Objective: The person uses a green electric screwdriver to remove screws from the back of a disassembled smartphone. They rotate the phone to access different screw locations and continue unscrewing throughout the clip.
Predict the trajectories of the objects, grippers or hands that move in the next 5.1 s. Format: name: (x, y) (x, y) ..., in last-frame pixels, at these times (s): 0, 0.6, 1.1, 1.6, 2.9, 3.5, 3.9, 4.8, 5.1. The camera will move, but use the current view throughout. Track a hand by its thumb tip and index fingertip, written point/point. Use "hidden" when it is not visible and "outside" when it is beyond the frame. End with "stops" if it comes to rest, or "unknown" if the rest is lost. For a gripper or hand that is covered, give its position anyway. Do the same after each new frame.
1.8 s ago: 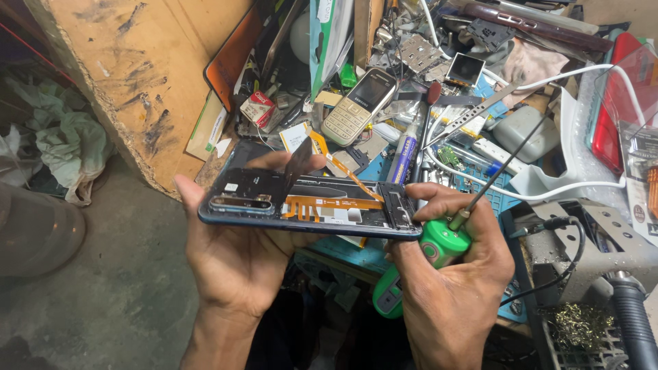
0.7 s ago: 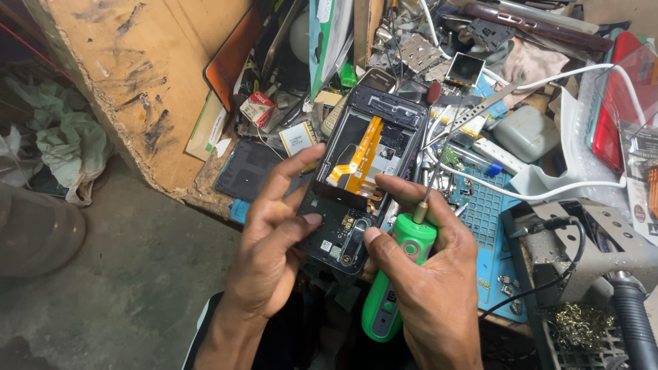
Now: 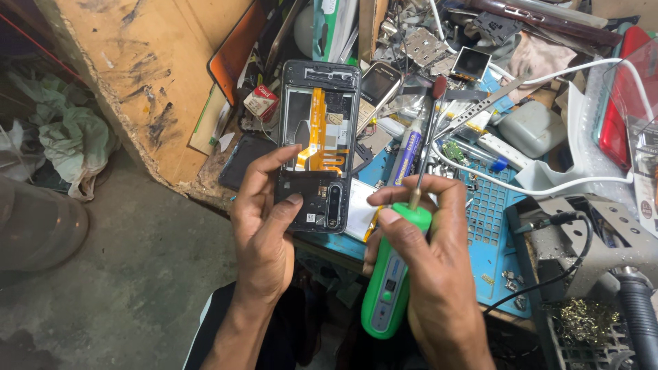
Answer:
disassembled black smartphone: (318, 146) (311, 153) (309, 150) (294, 130) (272, 130) (275, 137) (282, 138) (294, 142) (296, 145)
green electric screwdriver: (398, 260) (393, 304) (368, 293) (400, 233) (376, 275) (382, 280) (374, 275) (354, 263) (362, 254)
left hand: (302, 201)/(294, 150) (294, 206)/(288, 157) (295, 206)/(288, 156) (289, 188)/(275, 138) (267, 177)/(234, 128) (246, 176)/(247, 144) (274, 184)/(236, 138) (278, 192)/(253, 134) (277, 192)/(255, 125)
right hand: (386, 210)/(407, 183) (384, 255)/(406, 218) (355, 245)/(379, 206) (399, 178)/(413, 150) (348, 240)/(345, 197) (346, 274)/(338, 229) (342, 266)/(336, 217) (323, 236)/(328, 188) (337, 224)/(350, 171)

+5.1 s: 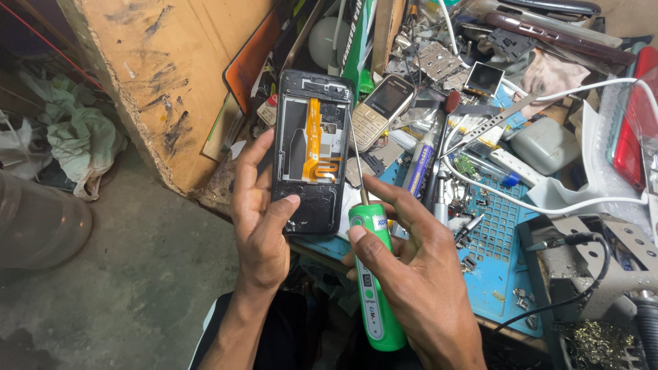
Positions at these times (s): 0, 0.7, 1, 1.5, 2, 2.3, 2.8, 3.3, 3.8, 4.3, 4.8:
disassembled black smartphone: (313, 152) (317, 157) (315, 157) (317, 156) (311, 153) (316, 156) (313, 154) (295, 142) (291, 134) (276, 171) (243, 158)
green electric screwdriver: (375, 263) (367, 264) (367, 264) (372, 263) (378, 271) (370, 263) (392, 259) (384, 270) (378, 264) (385, 258) (395, 277)
left hand: (293, 198)/(273, 131) (297, 204)/(281, 132) (296, 205)/(280, 133) (297, 201)/(279, 132) (259, 183)/(273, 132) (285, 192)/(277, 130) (298, 185)/(294, 157) (283, 189)/(272, 139) (310, 197)/(277, 146) (306, 213)/(290, 192) (286, 180)/(298, 166)
right hand: (352, 232)/(364, 179) (350, 234)/(358, 187) (345, 230)/(356, 183) (350, 229)/(361, 184) (366, 226)/(365, 187) (371, 218)/(364, 179) (379, 217)/(385, 174) (369, 224)/(373, 188) (370, 223)/(369, 193) (386, 210)/(381, 172) (376, 233)/(377, 191)

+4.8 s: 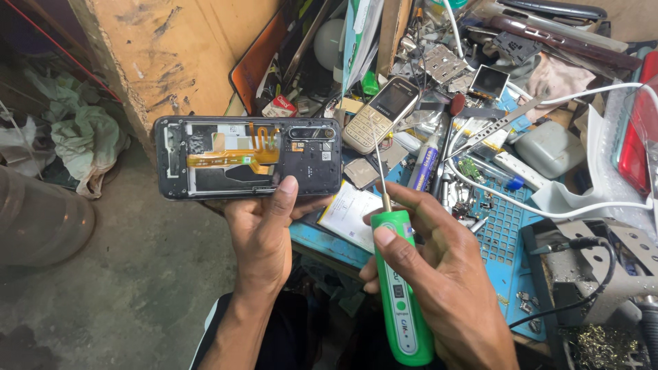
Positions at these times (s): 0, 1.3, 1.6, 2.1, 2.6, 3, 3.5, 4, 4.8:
disassembled black smartphone: (249, 157) (219, 162) (217, 163) (219, 164) (218, 163) (218, 164) (218, 164) (220, 165) (239, 166)
green electric screwdriver: (399, 276) (392, 295) (390, 293) (389, 292) (393, 294) (393, 295) (391, 297) (392, 296) (394, 289)
left hand: (291, 179)/(303, 165) (279, 169)/(270, 145) (278, 169)/(269, 144) (277, 170)/(266, 144) (277, 170)/(268, 145) (277, 169)/(268, 145) (278, 170)/(267, 145) (280, 171)/(273, 149) (293, 181)/(284, 158)
right hand: (380, 232)/(382, 191) (364, 271)/(355, 240) (373, 280)/(355, 228) (368, 258)/(354, 236) (369, 262)/(360, 241) (368, 263)/(357, 242) (368, 263)/(353, 242) (369, 263)/(359, 242) (376, 254)/(363, 232)

